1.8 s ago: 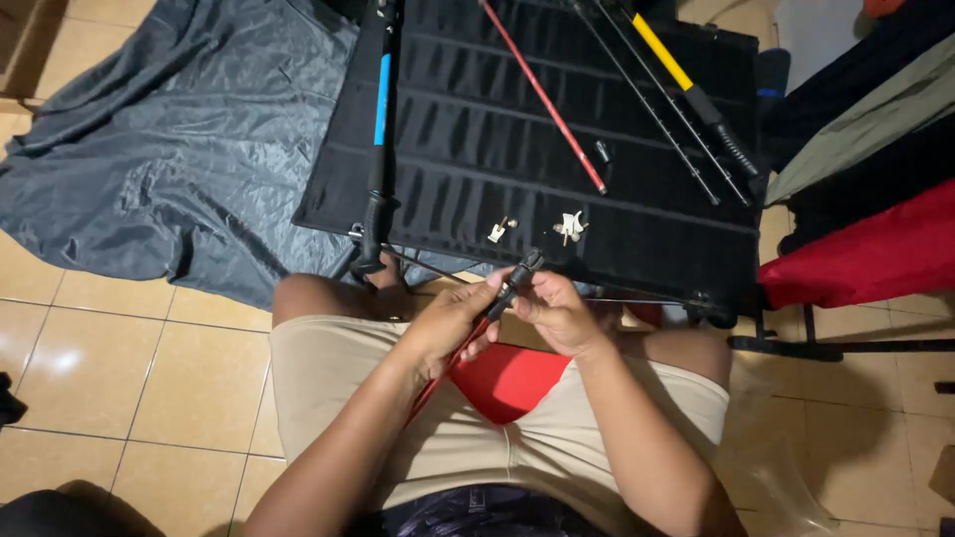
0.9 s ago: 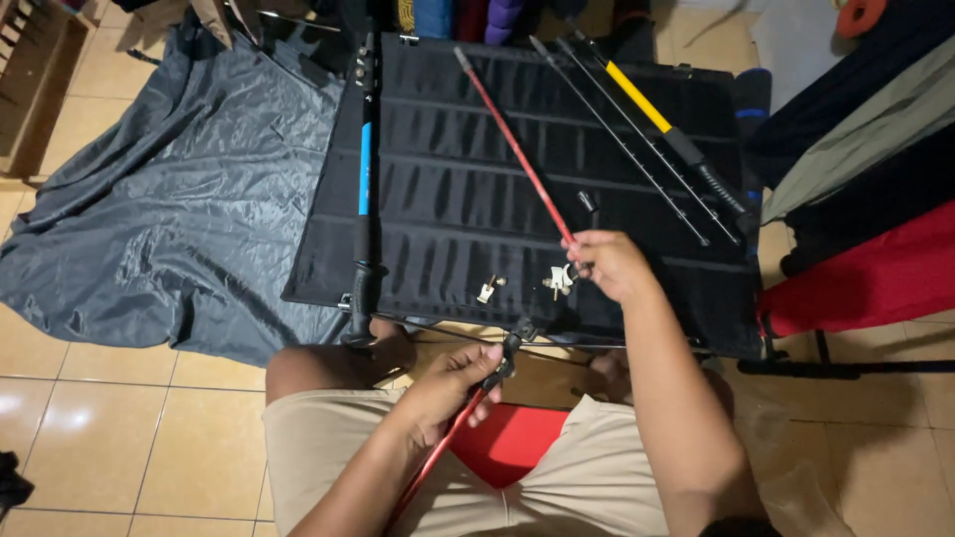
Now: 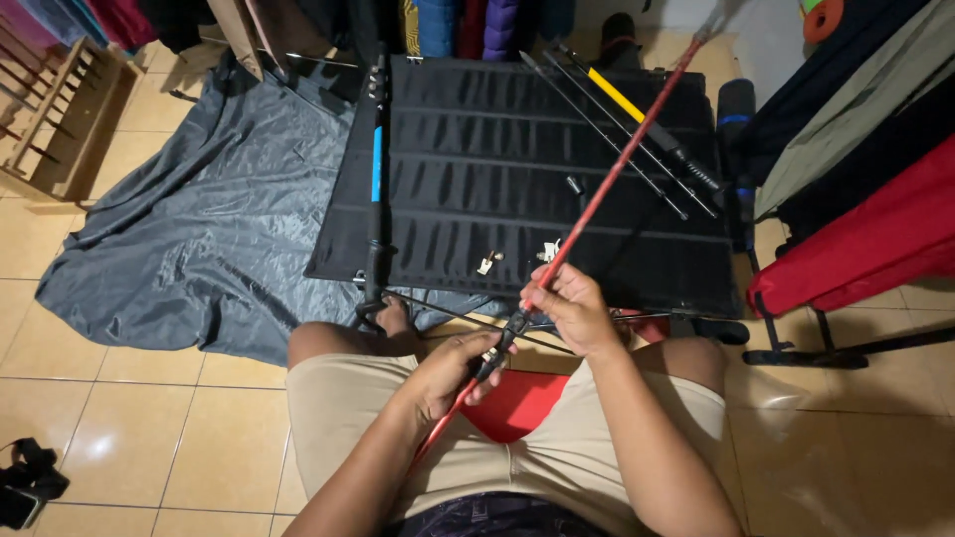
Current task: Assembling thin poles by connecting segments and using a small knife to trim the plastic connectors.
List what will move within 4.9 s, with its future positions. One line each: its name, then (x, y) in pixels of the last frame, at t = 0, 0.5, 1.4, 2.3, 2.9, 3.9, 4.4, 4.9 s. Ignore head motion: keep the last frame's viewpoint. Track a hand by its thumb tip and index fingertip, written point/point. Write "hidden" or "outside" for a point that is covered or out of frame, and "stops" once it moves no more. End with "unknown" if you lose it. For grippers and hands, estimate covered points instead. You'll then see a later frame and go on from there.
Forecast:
red pole section with black clamp: (469, 388) (463, 392) (463, 394) (455, 397) (462, 394) (466, 385) (424, 375) (424, 362)
thin red pole section with grey tip: (624, 158) (624, 178) (585, 219) (542, 266) (547, 277) (517, 306) (459, 264) (450, 249)
left hand: (499, 334)/(510, 343) (511, 313)/(518, 332) (503, 327)/(512, 335) (496, 322)/(505, 329) (499, 330)/(511, 336) (501, 310)/(506, 350) (450, 313)/(457, 321) (457, 300)/(462, 309)
right hand: (530, 293)/(533, 275) (515, 311)/(516, 298) (556, 268)/(535, 262) (513, 309)/(508, 307) (541, 286)/(539, 286) (522, 288)/(516, 294) (510, 265)/(496, 260) (492, 275)/(497, 273)

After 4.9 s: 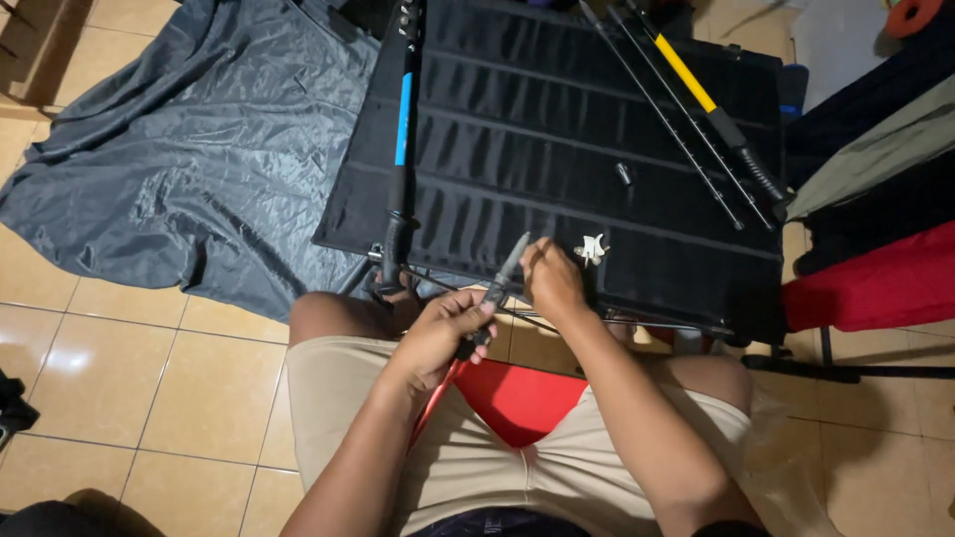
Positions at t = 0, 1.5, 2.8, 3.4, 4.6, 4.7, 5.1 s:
red pole section with black clamp: (452, 368) (480, 400) (478, 390) (463, 371) (462, 381) stops
thin red pole section with grey tip: (512, 260) (526, 349) (514, 340) (522, 279) stops
white plastic clamp lever with bolt: hidden (552, 344) (523, 331) hidden (496, 316) stops
tiny white nut: (536, 249) (536, 249) (536, 249) hidden (517, 321) stops
left hand: (496, 304)/(499, 311) (544, 369)/(535, 341) (538, 345)/(526, 320) (493, 299)/(502, 322) (496, 303)/(502, 315) (494, 302)/(501, 314) (488, 300)/(496, 314)
right hand: (522, 264)/(527, 261) (549, 325)/(539, 329) (518, 312)/(526, 306) (534, 264)/(520, 241) (510, 323)/(515, 306) (507, 324)/(509, 309) (514, 319)/(514, 305)

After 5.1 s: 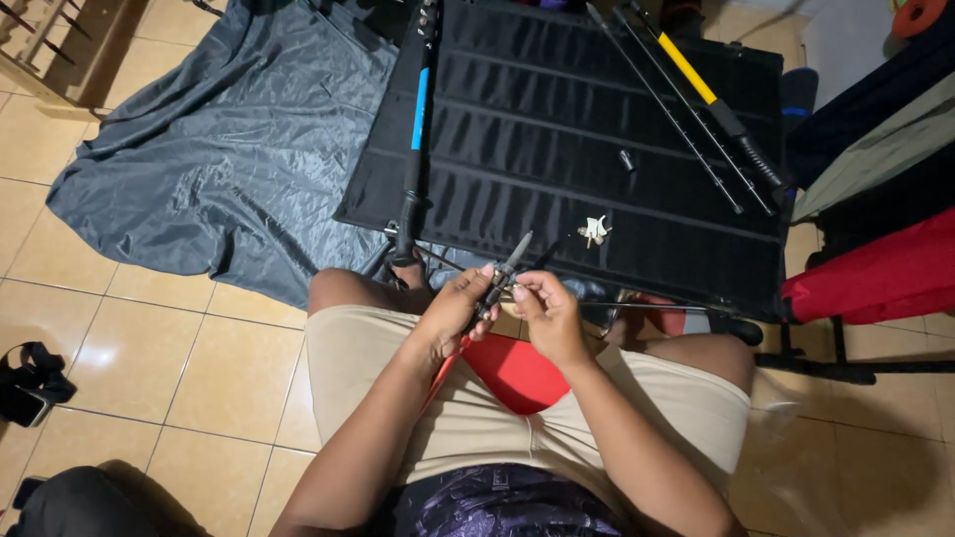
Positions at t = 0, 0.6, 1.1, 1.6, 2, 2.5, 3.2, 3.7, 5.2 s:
right hand: (517, 290)/(517, 277) (507, 297)/(516, 284) (512, 292)/(514, 284) (519, 287)/(518, 283) (512, 295)/(514, 287) (515, 289)/(516, 286) (512, 289)/(512, 285) (526, 279)/(511, 298) (510, 290)/(509, 287)

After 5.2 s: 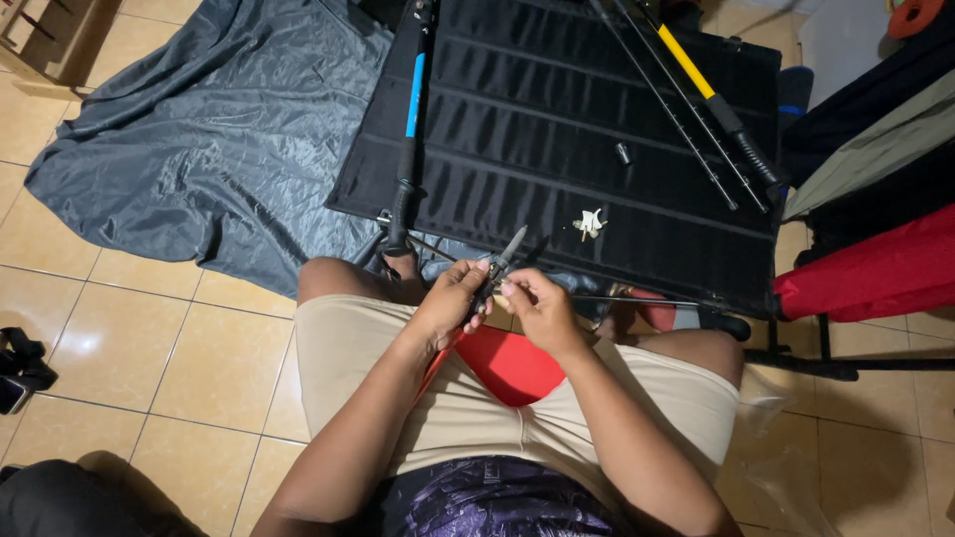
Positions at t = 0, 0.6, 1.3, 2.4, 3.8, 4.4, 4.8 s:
white plastic clamp lever with bolt: (491, 270) (491, 269) (491, 271) (494, 270) (471, 271) stops

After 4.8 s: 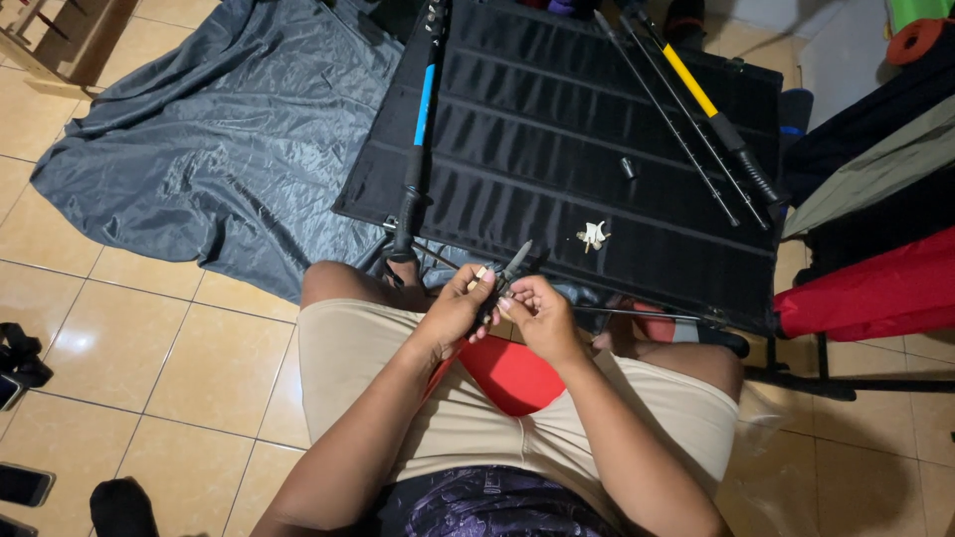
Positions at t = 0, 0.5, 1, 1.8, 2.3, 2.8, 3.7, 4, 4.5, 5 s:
white plastic clamp lever with bolt: (476, 279) (476, 279) (493, 279) stops
left hand: (493, 271)/(498, 279) (490, 269)/(498, 281) (481, 266)/(493, 283) (483, 266)/(494, 284) (484, 265)/(494, 283) (483, 266)/(494, 284) (485, 266)/(494, 286) (487, 267)/(496, 287) (489, 269)/(498, 289) (491, 265)/(506, 305)
right hand: (504, 302)/(514, 286) (503, 303)/(515, 285) (503, 299)/(508, 290) (503, 302)/(512, 288) (496, 304)/(508, 288) (499, 304)/(512, 287) (510, 295)/(509, 293) (513, 294)/(507, 301) stops

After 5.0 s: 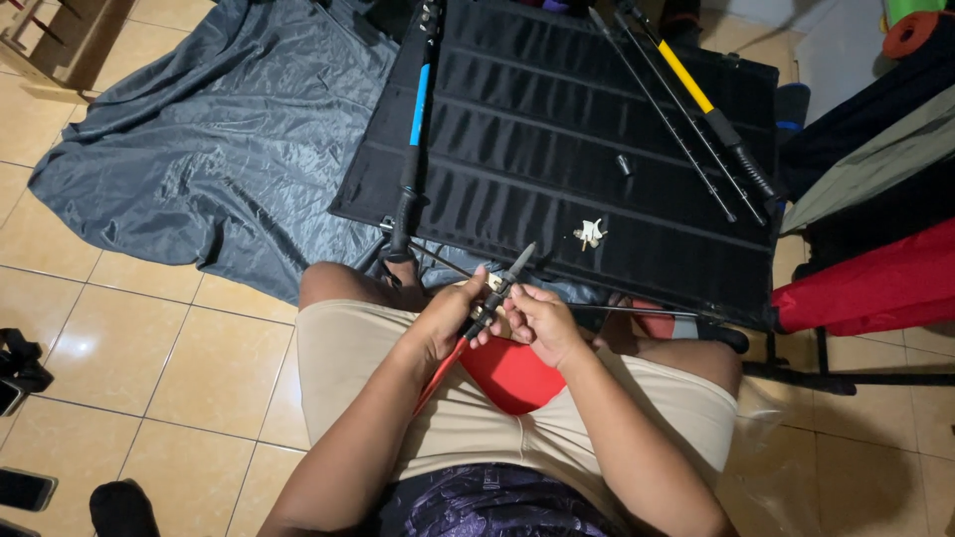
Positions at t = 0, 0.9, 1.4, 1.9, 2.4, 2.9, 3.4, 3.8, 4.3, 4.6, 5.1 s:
thin red pole section with grey tip: (519, 263) (538, 272) (517, 261) (515, 263) (516, 262) (532, 269) (531, 269) (521, 268) stops
left hand: (487, 264)/(503, 304) (505, 275)/(515, 322) (482, 265)/(500, 310) (481, 270)/(499, 278) (483, 271)/(497, 294) (501, 280)/(511, 319) (506, 281)/(511, 321) (491, 278)/(503, 314) (500, 287)/(497, 297) (488, 279)/(491, 289) (491, 279)/(496, 290)
right hand: (511, 287)/(504, 302) (521, 294)/(493, 281) (504, 290)/(501, 301) (506, 298)/(509, 299) (502, 299)/(500, 305) (512, 306)/(502, 270) (506, 303)/(498, 303) (503, 295)/(511, 296) (498, 301)/(503, 299) (500, 306)/(509, 306) (509, 293)/(502, 313)

